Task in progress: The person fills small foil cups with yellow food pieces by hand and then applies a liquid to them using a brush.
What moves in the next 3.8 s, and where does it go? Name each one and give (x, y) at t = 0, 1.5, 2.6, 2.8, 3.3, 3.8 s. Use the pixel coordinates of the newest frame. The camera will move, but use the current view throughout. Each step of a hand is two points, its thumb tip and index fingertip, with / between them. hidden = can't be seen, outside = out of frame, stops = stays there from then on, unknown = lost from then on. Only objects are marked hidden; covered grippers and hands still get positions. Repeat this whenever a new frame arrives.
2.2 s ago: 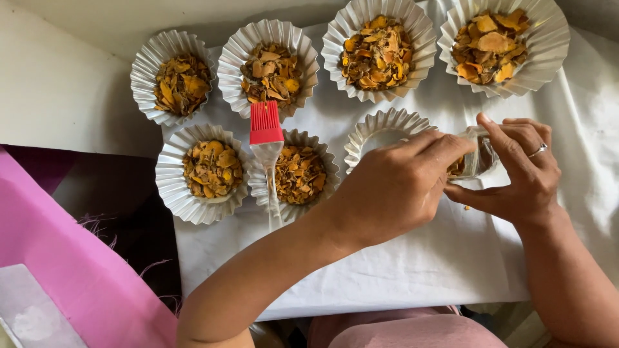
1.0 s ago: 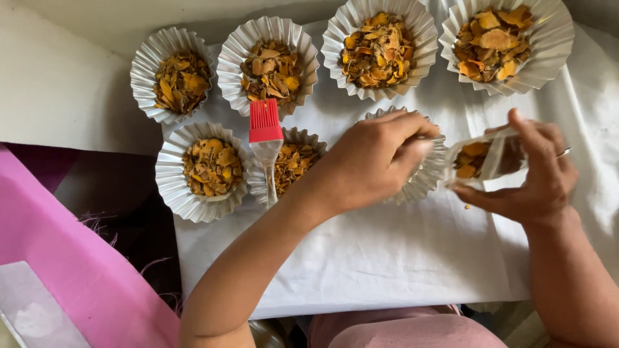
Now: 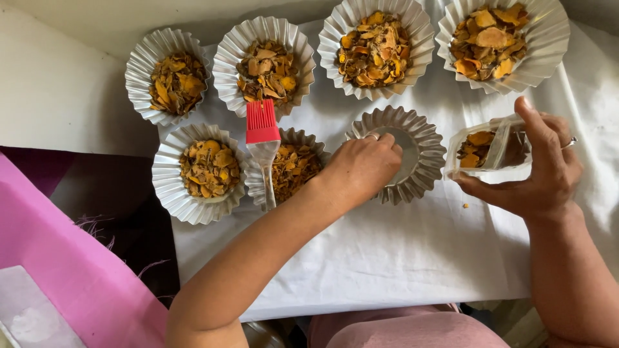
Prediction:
clear plastic container of turmeric slices: (491, 150) (469, 157) (489, 146) (482, 150) (471, 153) (462, 158)
left hand: (369, 163)/(382, 163) (434, 172)/(432, 153) (381, 148)/(385, 156) (385, 153)/(388, 157) (431, 148)/(429, 155) (455, 203)/(449, 166)
right hand: (451, 172)/(521, 110) (433, 176)/(490, 122) (450, 165)/(520, 107) (444, 167)/(510, 111) (437, 169)/(497, 116) (434, 190)/(495, 122)

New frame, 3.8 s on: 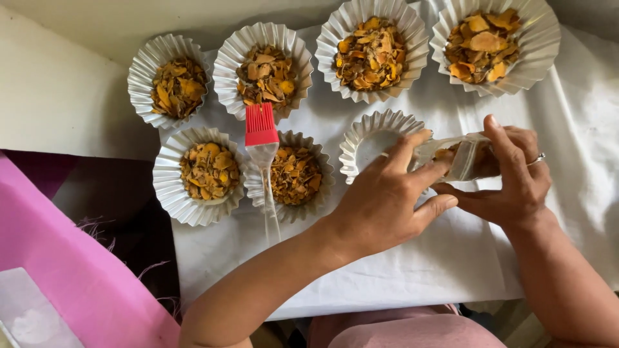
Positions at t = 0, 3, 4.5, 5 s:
large fluted foil cup of turmeric slices: (494, 43) (494, 43) (493, 47) (481, 140)
left hand: (453, 203)/(447, 167) (353, 196)/(354, 194) (328, 231)/(331, 226) (295, 206)/(307, 187)
right hand: (433, 191)/(492, 124) (509, 216)/(511, 203) (486, 107)/(495, 100) (497, 196)/(490, 184)

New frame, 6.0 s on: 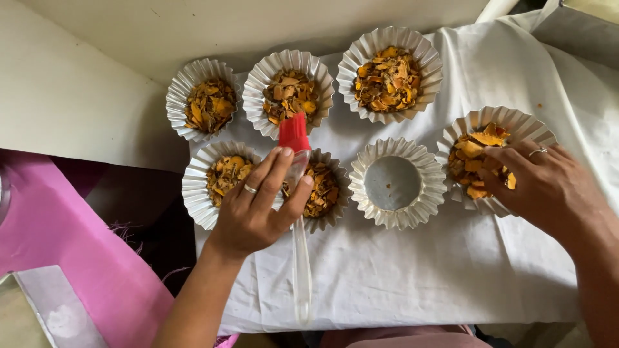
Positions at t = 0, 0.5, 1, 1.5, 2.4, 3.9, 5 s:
red silicone brush with clear handle: (297, 189) (410, 183) (334, 175) (306, 204) (411, 183) (295, 196) (357, 174)
large pale turmeric slice: (491, 163) (518, 170) hidden hidden hidden hidden hidden
left hand: (306, 182)/(305, 180) (451, 195)/(451, 183) (392, 166)/(384, 148) (378, 188)/(371, 159) (464, 178)/(467, 162) (376, 173)/(357, 156) (419, 153)/(417, 139)
right hand: (488, 179)/(487, 148) (536, 190)/(517, 162) (452, 197)/(454, 164) (468, 163)/(483, 141) (523, 157)/(501, 154) (480, 146)/(478, 130) (507, 180)/(514, 134)

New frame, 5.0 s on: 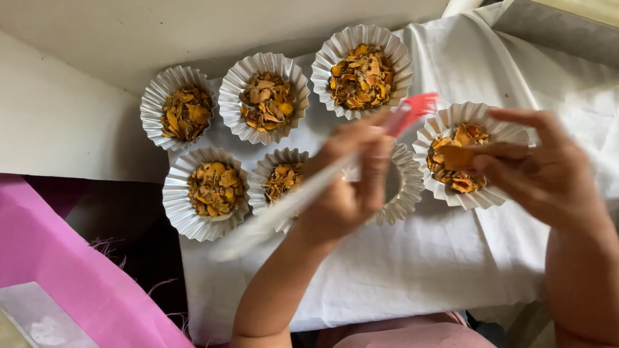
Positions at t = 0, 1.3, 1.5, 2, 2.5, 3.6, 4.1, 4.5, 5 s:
red silicone brush with clear handle: (329, 174) (260, 179) (265, 179) (345, 135) (388, 145) (281, 135) (307, 134) (352, 158) (390, 168)
orange turmeric slice: (458, 157) (361, 168) (361, 168) hidden hidden hidden hidden hidden hidden
orange turmeric slice: hidden hidden hidden hidden hidden (460, 135) (459, 145) (472, 146) (460, 144)
left hand: (387, 149)/(385, 135) (337, 150)/(321, 129) (343, 151)/(325, 128) (408, 146)/(391, 128) (437, 155)/(428, 145) (365, 135)/(348, 120) (380, 139)/(365, 121) (416, 158)/(403, 145) (419, 156)/(413, 145)
right hand: (479, 169)/(482, 124) (447, 157)/(457, 138) (444, 161)/(456, 140) (499, 166)/(488, 131) (500, 166)/(493, 138) (462, 148)/(464, 123) (461, 152)/(464, 136) (485, 147)/(482, 117) (466, 149)/(470, 124)

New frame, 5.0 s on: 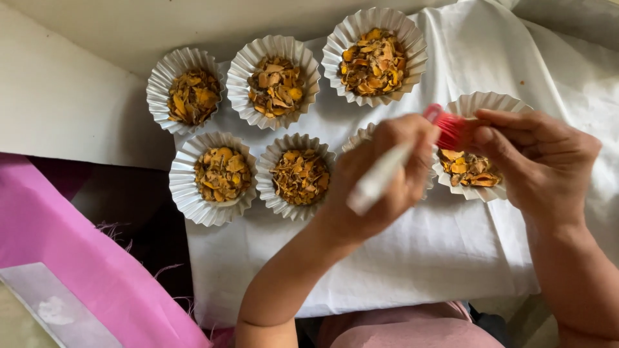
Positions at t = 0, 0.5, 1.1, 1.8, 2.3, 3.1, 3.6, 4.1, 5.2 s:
red silicone brush with clear handle: (403, 155) (299, 161) (297, 159) (412, 160) (316, 176) (343, 161) (408, 164) (330, 174) (413, 139)
left hand: (434, 142)/(428, 131) (385, 132)/(366, 124) (381, 133)/(363, 124) (443, 153)/(439, 134) (392, 135)/(381, 124) (419, 146)/(403, 129) (449, 165)/(441, 145) (409, 147)/(388, 131) (446, 145)/(440, 133)
right hand: (477, 138)/(482, 113) (465, 140)/(462, 125) (457, 145)/(460, 148) (483, 141)/(475, 131) (482, 123)/(479, 111) (479, 144)/(478, 137) (480, 152)/(474, 145) (451, 141)/(449, 123) (479, 124)/(485, 125)

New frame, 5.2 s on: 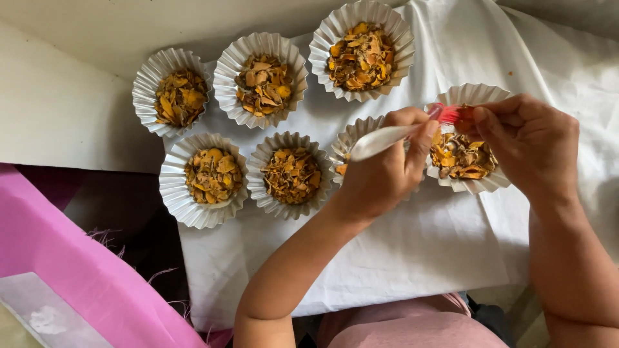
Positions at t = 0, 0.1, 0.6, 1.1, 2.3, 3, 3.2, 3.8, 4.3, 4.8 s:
red silicone brush with clear handle: (404, 131) (410, 147) (342, 127) (298, 139) (388, 157) (298, 154) (302, 160) (309, 154) (373, 164) (316, 158)
small turmeric slice: (465, 121) (470, 121) (440, 141) hidden hidden hidden hidden hidden hidden hidden
left hand: (437, 136)/(432, 124) (447, 142)/(439, 127) (398, 110)/(390, 100) (367, 113)/(351, 101) (444, 154)/(434, 135) (383, 136)/(365, 121) (382, 134)/(366, 120) (391, 138)/(376, 123) (441, 156)/(433, 133) (393, 133)/(375, 118)
right hand: (472, 115)/(478, 115) (467, 117)/(477, 115) (444, 138)/(445, 137) (449, 141)/(454, 117) (484, 135)/(477, 131) (421, 162)/(415, 140) (463, 128)/(462, 112) (465, 130)/(468, 123) (477, 130)/(474, 128) (441, 156)/(437, 125)

